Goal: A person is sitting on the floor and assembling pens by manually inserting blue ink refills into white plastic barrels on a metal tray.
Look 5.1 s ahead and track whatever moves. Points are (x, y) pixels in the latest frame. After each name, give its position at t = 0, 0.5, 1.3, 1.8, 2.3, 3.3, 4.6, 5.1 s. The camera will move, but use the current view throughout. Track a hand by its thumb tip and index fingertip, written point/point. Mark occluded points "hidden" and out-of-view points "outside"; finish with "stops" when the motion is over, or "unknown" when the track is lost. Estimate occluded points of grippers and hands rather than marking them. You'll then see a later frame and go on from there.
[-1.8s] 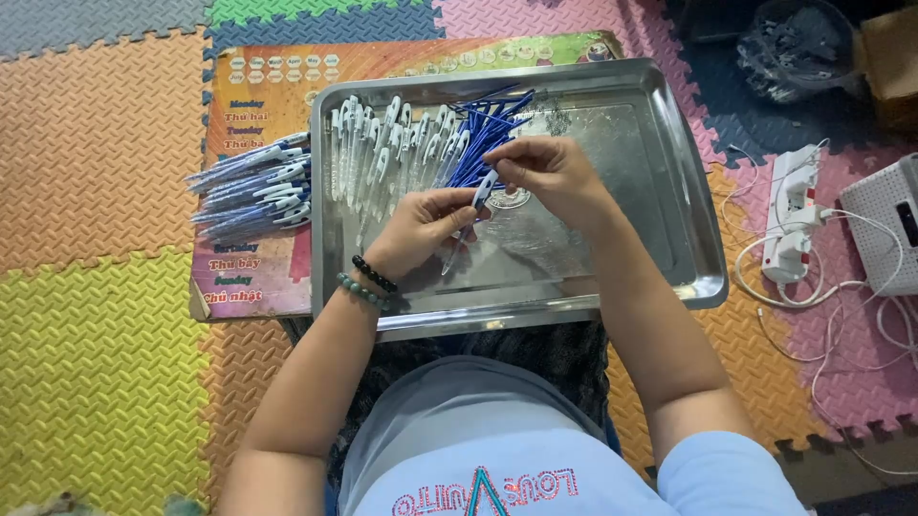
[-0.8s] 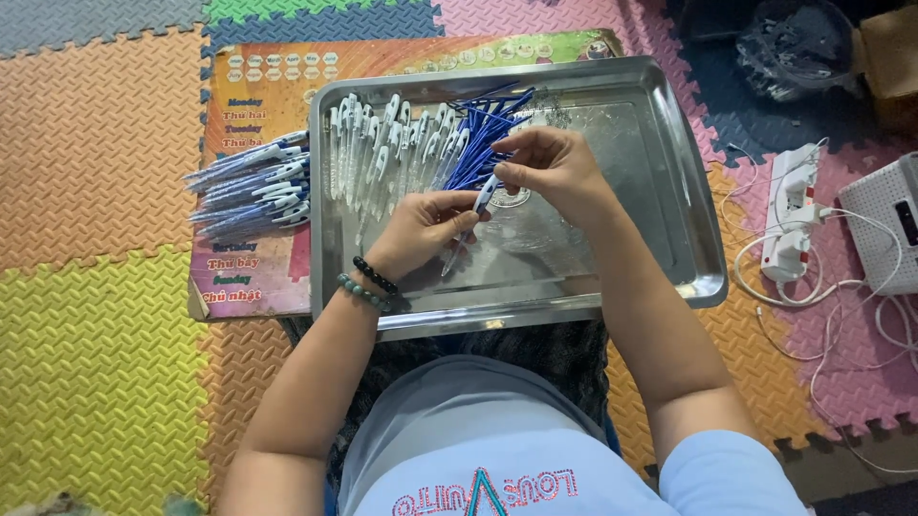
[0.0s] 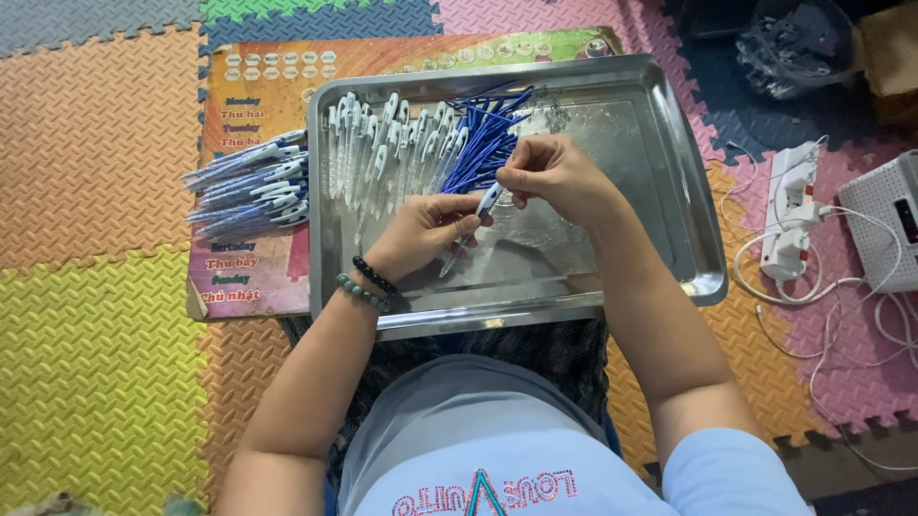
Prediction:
clear pen barrel with white clip: (472, 226) (415, 175) (258, 143) hidden hidden hidden hidden hidden
clear pen barrel with white clip: hidden hidden hidden (381, 168) (473, 222) (440, 198) (467, 227) (456, 211)
blue ink refill: hidden (443, 231) (443, 231) (443, 231) (445, 231) (448, 230) (487, 183) hidden
left hand: (478, 219)/(488, 197) (420, 183)/(427, 148) (281, 152)/(291, 134) (379, 199)/(373, 188) (484, 230)/(485, 190) (449, 192)/(440, 154) (476, 232)/(482, 193) (469, 213)/(465, 175)
right hand: (495, 177)/(510, 178) (517, 132)/(518, 138) (493, 212)/(489, 208) (504, 164)/(497, 154) (502, 144)/(509, 138) (479, 224)/(480, 218) (496, 152)/(507, 142) (491, 166)/(492, 158)

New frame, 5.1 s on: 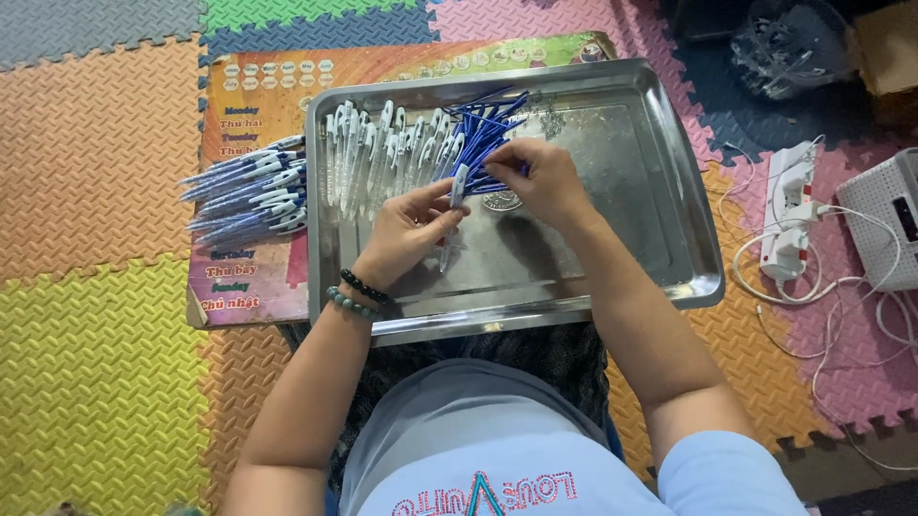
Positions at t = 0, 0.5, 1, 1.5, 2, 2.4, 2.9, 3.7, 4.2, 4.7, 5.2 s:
clear pen barrel with white clip: (452, 215) (445, 208) (446, 211) (447, 210) (453, 214) (462, 223) (461, 224) (458, 220) (454, 218) (453, 218) (274, 137)
left hand: (464, 217)/(460, 179) (457, 206)/(450, 170) (459, 207)/(454, 171) (459, 203)/(451, 167) (466, 212)/(460, 177) (472, 227)/(474, 186) (471, 226)/(475, 186) (471, 219)/(475, 186) (466, 218)/(471, 186) (466, 216)/(473, 187) (294, 146)/(307, 120)
right hand: (486, 170)/(486, 162) (496, 178)/(501, 175) (490, 176)/(486, 163) (486, 174)/(487, 165) (474, 180)/(475, 170) (508, 134)/(508, 130) (495, 152)/(489, 137) (489, 159)/(480, 153) (484, 173)/(483, 172) (486, 171)/(479, 164) (488, 160)/(486, 145)

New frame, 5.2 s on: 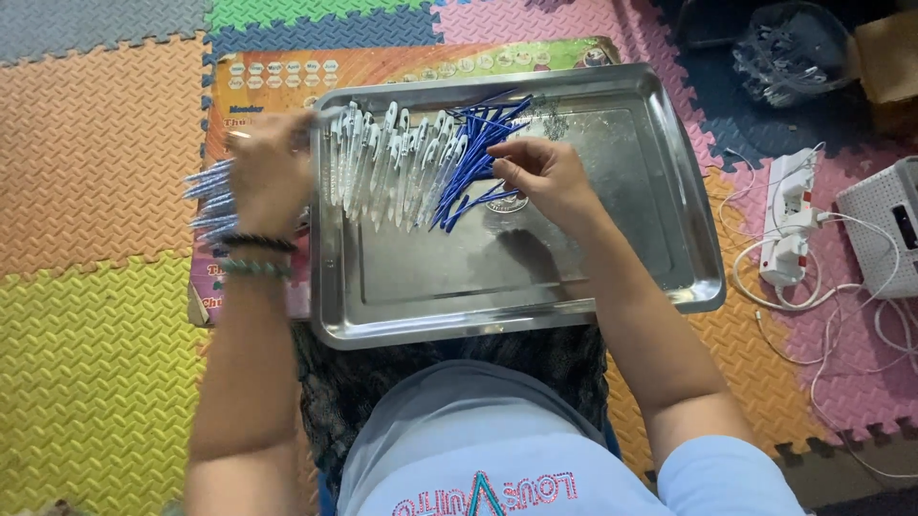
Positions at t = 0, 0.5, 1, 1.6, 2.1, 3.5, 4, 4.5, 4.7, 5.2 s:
clear pen barrel with white clip: (280, 136) (256, 150) hidden hidden hidden hidden hidden hidden hidden hidden
clear pen barrel with white clip: hidden hidden hidden (388, 161) (434, 176) (483, 224) (485, 223) (480, 218) (477, 215) (469, 216)
blue ink refill: hidden hidden hidden (516, 192) (516, 192) (516, 192) (516, 192) (516, 192) (519, 192) (516, 167)
left hand: (300, 145)/(313, 120) (263, 146)/(268, 136) (357, 149)/(363, 140) (411, 208)/(405, 179) (446, 207)/(441, 159) (492, 231)/(493, 190) (492, 232)/(494, 190) (487, 224)/(489, 182) (483, 219)/(485, 178) (477, 218)/(479, 181)
right hand: (491, 163)/(489, 148) (495, 162)/(493, 153) (511, 182)/(506, 177) (550, 168)/(551, 165) (531, 219)/(542, 211) (508, 152)/(515, 149) (497, 167)/(503, 165) (531, 159)/(536, 150) (555, 190)/(552, 179) (537, 151)/(539, 138)

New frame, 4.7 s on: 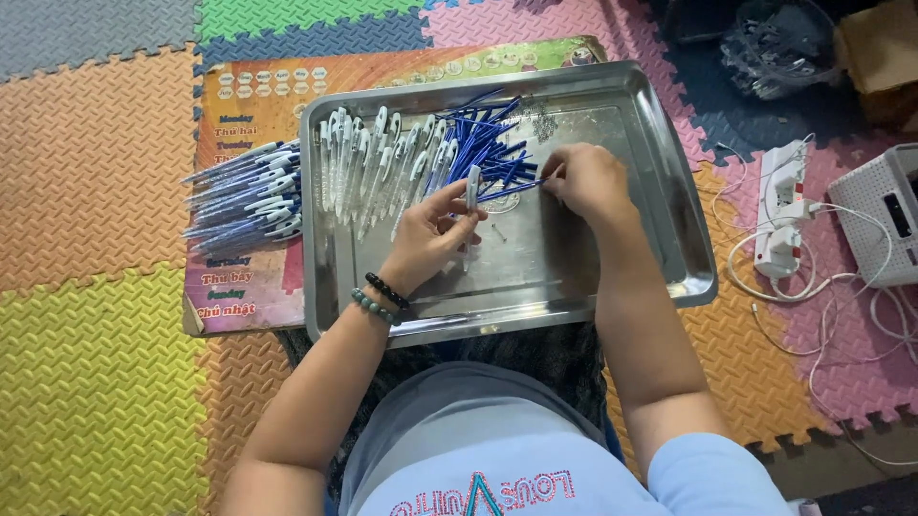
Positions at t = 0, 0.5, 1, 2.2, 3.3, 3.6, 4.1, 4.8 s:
clear pen barrel with white clip: (469, 215) (461, 216) (475, 231) (442, 199) (467, 225) stops
blue ink refill: (511, 191) (505, 166) (533, 149) hidden hidden hidden hidden hidden
left hand: (475, 219)/(475, 178) (469, 218)/(470, 181) (484, 237)/(492, 203) (448, 194)/(446, 162) (480, 227)/(484, 191) stops
right hand: (547, 188)/(544, 177) (526, 149)/(528, 136) (568, 102)/(580, 97) (499, 177)/(500, 168) (501, 141)/(502, 128) (504, 138)/(503, 125) (503, 137)/(508, 128) (496, 149)/(504, 136)

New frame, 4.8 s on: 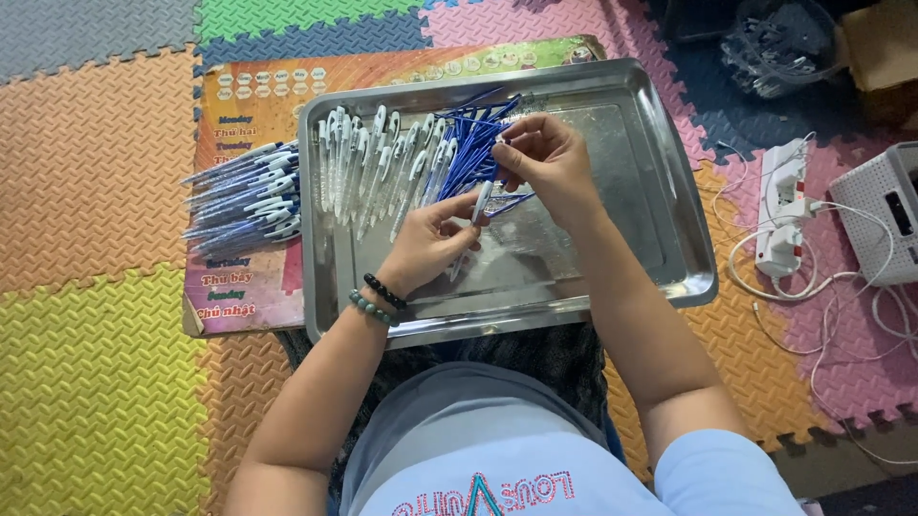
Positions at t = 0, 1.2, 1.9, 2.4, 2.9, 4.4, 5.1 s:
clear pen barrel with white clip: (470, 228) (470, 222) (465, 218) (465, 219) (468, 220) (425, 196) (223, 164)
left hand: (478, 230)/(487, 188) (479, 226)/(483, 186) (475, 219)/(480, 184) (476, 219)/(483, 183) (475, 223)/(482, 187) (436, 204)/(439, 163) (231, 176)/(244, 154)
right hand: (496, 148)/(503, 135) (490, 158)/(484, 138) (489, 163)/(492, 164) (488, 168)/(490, 169) (488, 166)/(503, 176) (502, 152)/(497, 143) (499, 172)/(502, 165)

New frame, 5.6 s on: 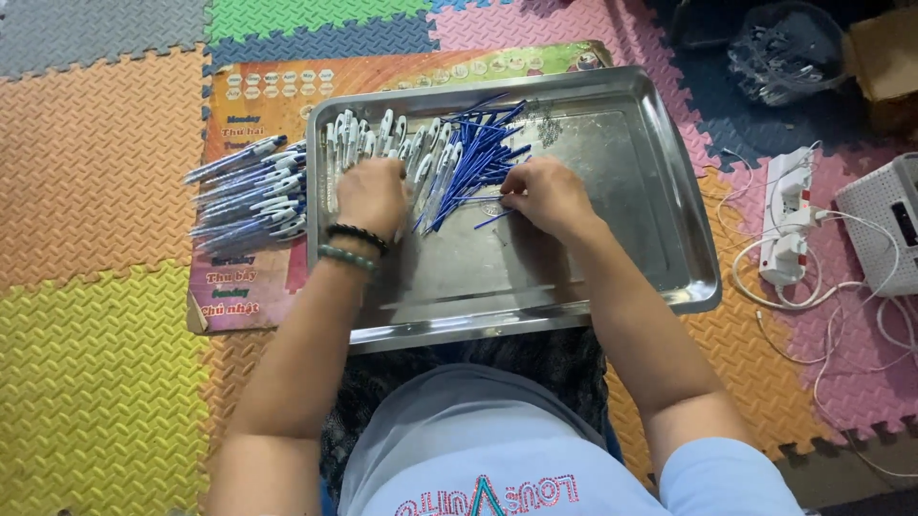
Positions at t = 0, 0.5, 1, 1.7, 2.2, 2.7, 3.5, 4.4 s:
clear pen barrel with white clip: hidden (413, 186) (476, 211) (474, 212) (444, 186) (470, 221) (470, 219) (462, 211)
blue ink refill: (485, 199) (485, 199) hidden hidden (479, 206) (526, 115) hidden hidden
left hand: (409, 191)/(403, 184) (410, 214)/(407, 210) (473, 236)/(479, 182) (476, 239)/(480, 182) (452, 204)/(453, 176) (473, 239)/(480, 193) (471, 236)/(480, 188) (466, 224)/(470, 179)
right hand: (507, 198)/(506, 193) (496, 228)/(494, 221) (505, 145)/(514, 139) (489, 163)/(494, 161) (502, 201)/(495, 197) (513, 138)/(551, 75) (488, 166)/(489, 147) (528, 181)/(526, 175)

